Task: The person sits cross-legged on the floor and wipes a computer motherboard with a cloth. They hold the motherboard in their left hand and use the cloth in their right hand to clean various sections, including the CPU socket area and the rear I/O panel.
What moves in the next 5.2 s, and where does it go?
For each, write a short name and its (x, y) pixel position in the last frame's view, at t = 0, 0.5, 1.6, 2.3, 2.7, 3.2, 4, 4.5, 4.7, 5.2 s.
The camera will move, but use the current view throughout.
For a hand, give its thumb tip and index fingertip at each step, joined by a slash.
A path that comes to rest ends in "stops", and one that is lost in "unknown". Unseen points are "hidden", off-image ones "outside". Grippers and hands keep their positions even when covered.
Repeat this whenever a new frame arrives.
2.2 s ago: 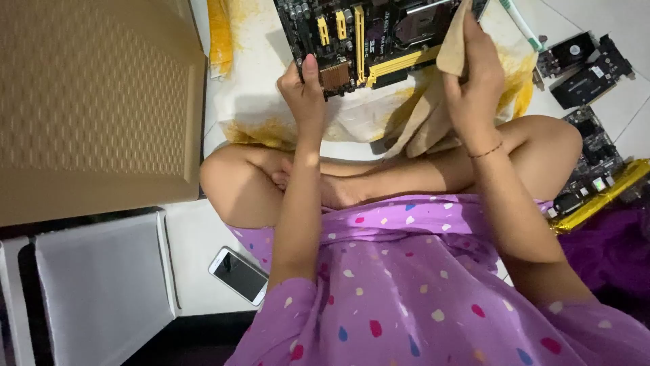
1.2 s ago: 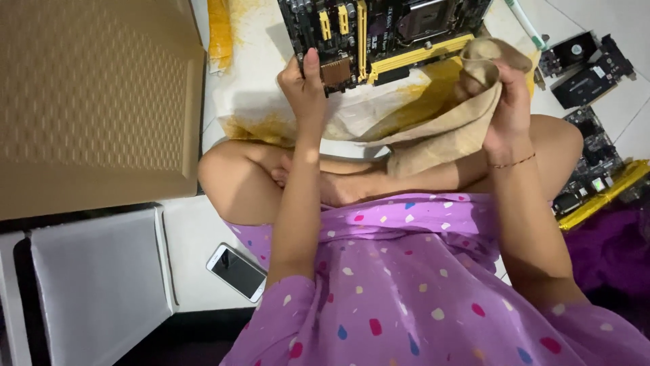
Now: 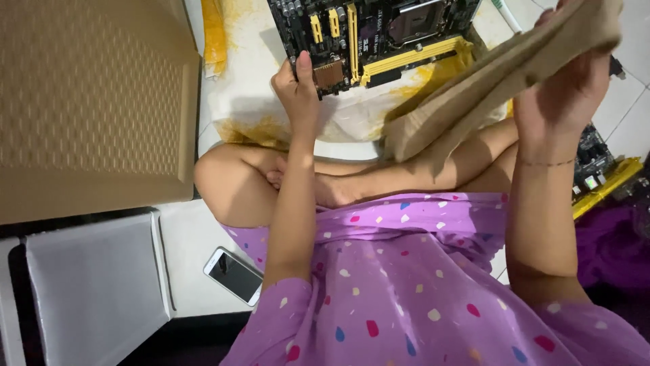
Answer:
beige cloth: (498, 83) (444, 97) (438, 92) (446, 101) (445, 99) (450, 98) stops
right hand: (608, 42)/outside (481, 44)/(475, 6) (463, 57)/(454, 39) (484, 25)/(475, 12) (477, 22)/(470, 9) (496, 18)/(485, 1) (491, 24)/(482, 9) (477, 38)/(471, 10) (478, 37)/(472, 29) (486, 36)/(480, 26)

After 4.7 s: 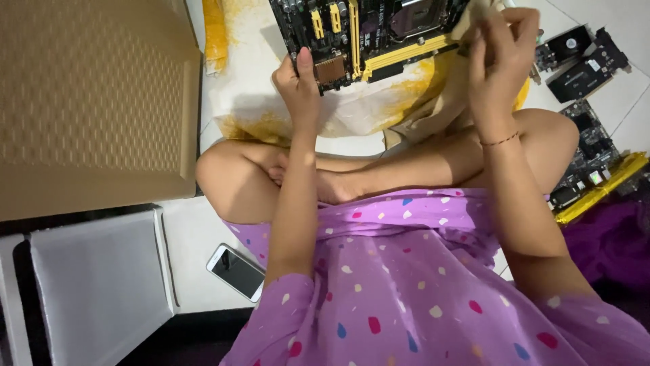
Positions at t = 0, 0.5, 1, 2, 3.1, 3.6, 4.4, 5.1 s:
beige cloth: (453, 91) (455, 91) (461, 93) (436, 109) (429, 113) (429, 112) (414, 115) (424, 107)
right hand: (484, 28)/(478, 20) (493, 27)/(486, 17) (503, 17)/(496, 13) (464, 43)/(454, 29) (455, 52)/(445, 39) (456, 48)/(448, 24) (422, 60)/(411, 43) (449, 48)/(444, 38)

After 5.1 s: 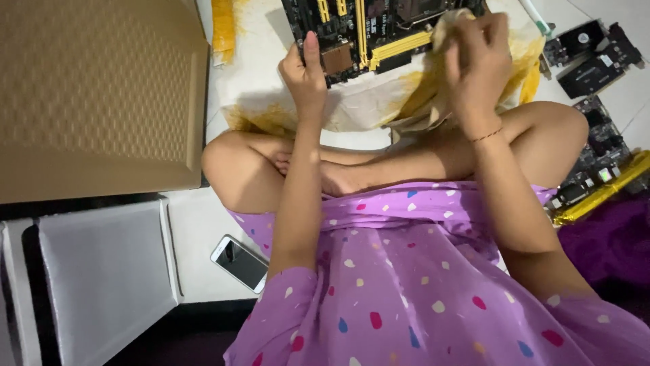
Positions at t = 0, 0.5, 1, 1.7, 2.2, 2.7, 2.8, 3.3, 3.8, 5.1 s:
beige cloth: (433, 97) (404, 118) (401, 118) (393, 115) (395, 115) (395, 103) (392, 111) (390, 115) (390, 115) (403, 90)
right hand: (459, 36)/(454, 25) (401, 61)/(396, 46) (397, 59)/(393, 43) (389, 60)/(385, 47) (391, 52)/(387, 41) (396, 39)/(387, 29) (394, 47)/(384, 36) (387, 61)/(381, 48) (383, 58)/(378, 48) (412, 17)/(407, 11)

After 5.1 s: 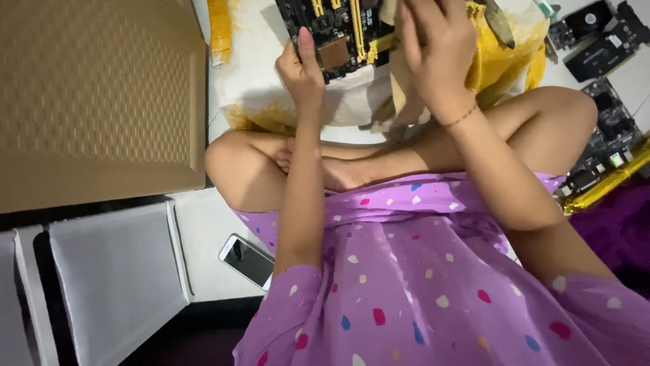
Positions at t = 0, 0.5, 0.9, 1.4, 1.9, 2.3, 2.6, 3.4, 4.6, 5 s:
beige cloth: (402, 81) (392, 82) (378, 83) (397, 83) (404, 90) (413, 87) (406, 90) (411, 91) (412, 85) (406, 90)
right hand: (409, 5)/outside (400, 16)/(397, 9) (386, 27)/(388, 0) (409, 17)/(409, 1) (421, 37)/(417, 9) (437, 31)/(436, 1) (420, 41)/(422, 28) (429, 37)/(428, 9) (433, 54)/(432, 32) (425, 41)/outside

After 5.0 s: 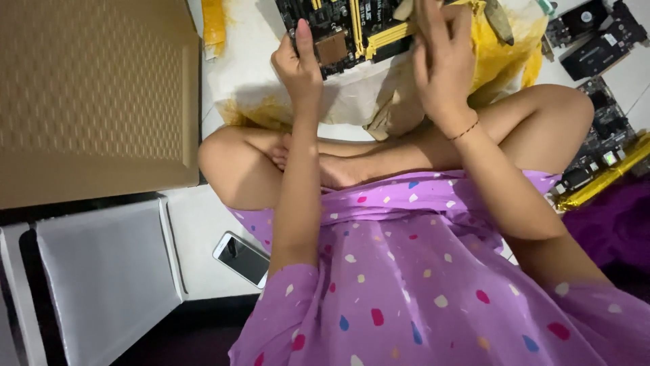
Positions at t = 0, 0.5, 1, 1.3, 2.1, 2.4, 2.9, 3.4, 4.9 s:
black and yellow motherboard: (372, 13) (372, 15) (374, 13) (376, 13) (372, 14) (364, 13) (365, 3) (361, 0) outside
beige cloth: (406, 86) (412, 82) (508, 96) (514, 96) (424, 100) (376, 80) (374, 61) (378, 44) hidden
right hand: (426, 36)/outside (428, 32)/outside (547, 49)/(521, 41) (553, 50)/(519, 50) (439, 35)/(422, 2) (384, 49)/(385, 39) (387, 47)/(374, 21) (385, 33)/(376, 23) unknown

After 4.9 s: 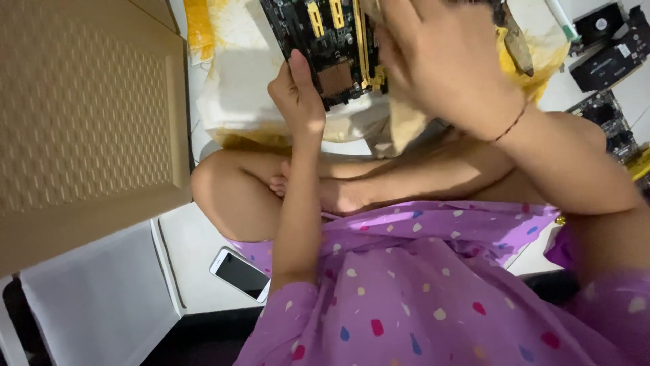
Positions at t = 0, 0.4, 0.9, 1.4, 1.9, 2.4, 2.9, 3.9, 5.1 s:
black and yellow motherboard: (364, 33) (355, 36) (401, 29) (388, 25) (384, 31) (380, 34) (381, 35) (383, 39) (384, 33)
beige cloth: hidden (369, 87) (361, 84) (373, 77) (397, 87) (393, 92) (395, 92) (408, 97) (422, 89)

